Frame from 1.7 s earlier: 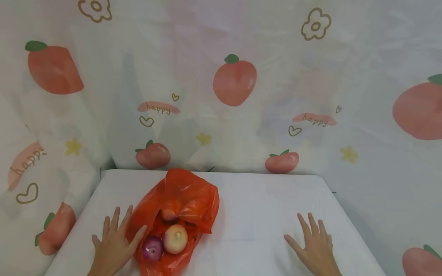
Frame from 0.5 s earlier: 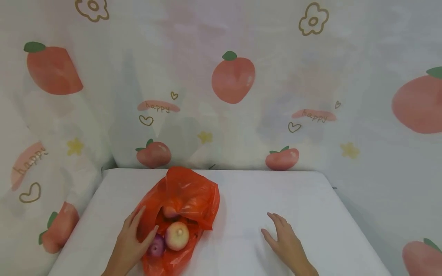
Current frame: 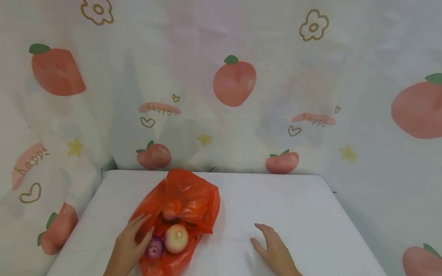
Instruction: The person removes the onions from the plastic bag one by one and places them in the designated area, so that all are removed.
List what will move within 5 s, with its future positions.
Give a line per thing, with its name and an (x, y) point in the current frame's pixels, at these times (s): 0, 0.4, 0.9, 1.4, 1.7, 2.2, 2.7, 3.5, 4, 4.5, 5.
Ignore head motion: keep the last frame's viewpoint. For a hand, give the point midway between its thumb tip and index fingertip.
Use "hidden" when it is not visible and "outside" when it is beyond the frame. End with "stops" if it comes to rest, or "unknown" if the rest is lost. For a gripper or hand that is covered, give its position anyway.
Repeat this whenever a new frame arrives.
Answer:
right hand: (260, 230) (254, 232) (240, 234) (232, 240) (227, 245) (219, 242) (210, 241) (200, 230) (185, 232) stops

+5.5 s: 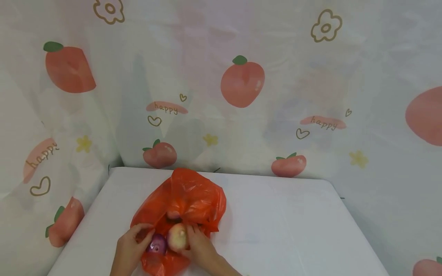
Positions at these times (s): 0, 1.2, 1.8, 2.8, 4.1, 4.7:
white and purple onion: (179, 238) (184, 234) (191, 236) (222, 245) (241, 212) (242, 212)
right hand: (188, 232) (192, 232) (199, 234) (231, 243) (250, 212) (251, 211)

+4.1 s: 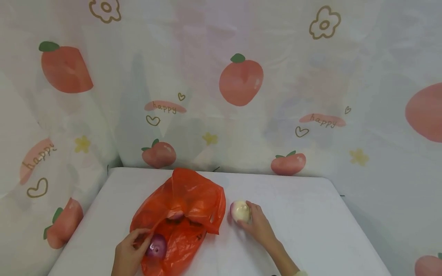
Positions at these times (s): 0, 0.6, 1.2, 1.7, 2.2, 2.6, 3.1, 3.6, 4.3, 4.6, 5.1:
right hand: (250, 211) (251, 210) (251, 208) (250, 209) (245, 210) (227, 221) (206, 240) (190, 248) (178, 254) (171, 250) (165, 248)

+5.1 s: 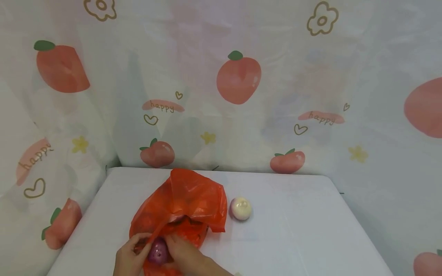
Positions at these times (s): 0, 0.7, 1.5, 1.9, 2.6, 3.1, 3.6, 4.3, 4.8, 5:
purple and white onion: (159, 251) (164, 250) (177, 239) (184, 236) (182, 228) (166, 259) (165, 259) (175, 244) (180, 235) (182, 233)
right hand: (164, 248) (173, 247) (185, 237) (188, 232) (194, 231) (182, 234) (167, 254) (173, 243) (181, 231) (184, 230)

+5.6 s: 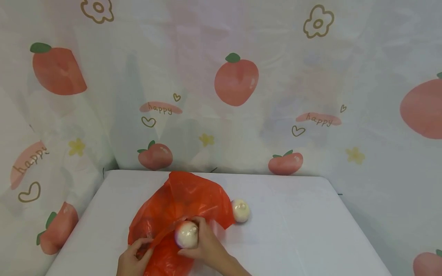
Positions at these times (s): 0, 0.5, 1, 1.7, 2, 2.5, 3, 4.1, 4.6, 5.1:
purple and white onion: (187, 235) (195, 237) (205, 237) (208, 235) (214, 233) (230, 231) (248, 220) (261, 217) stops
left hand: (162, 242) (161, 242) (156, 243) (146, 243) (143, 242) (142, 242) (139, 243) (142, 244) stops
right hand: (191, 234) (199, 237) (209, 237) (212, 236) (219, 234) (235, 229) (254, 218) (269, 215) (271, 215) (270, 205)

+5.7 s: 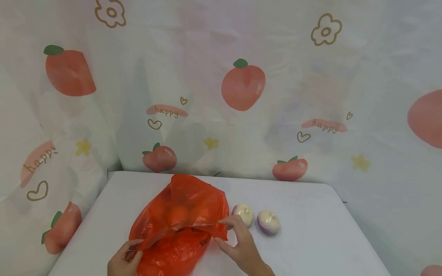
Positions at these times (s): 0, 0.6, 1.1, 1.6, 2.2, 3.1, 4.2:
right hand: (226, 228) (189, 253) (187, 239) (187, 241) (180, 238) (178, 230) (189, 220)

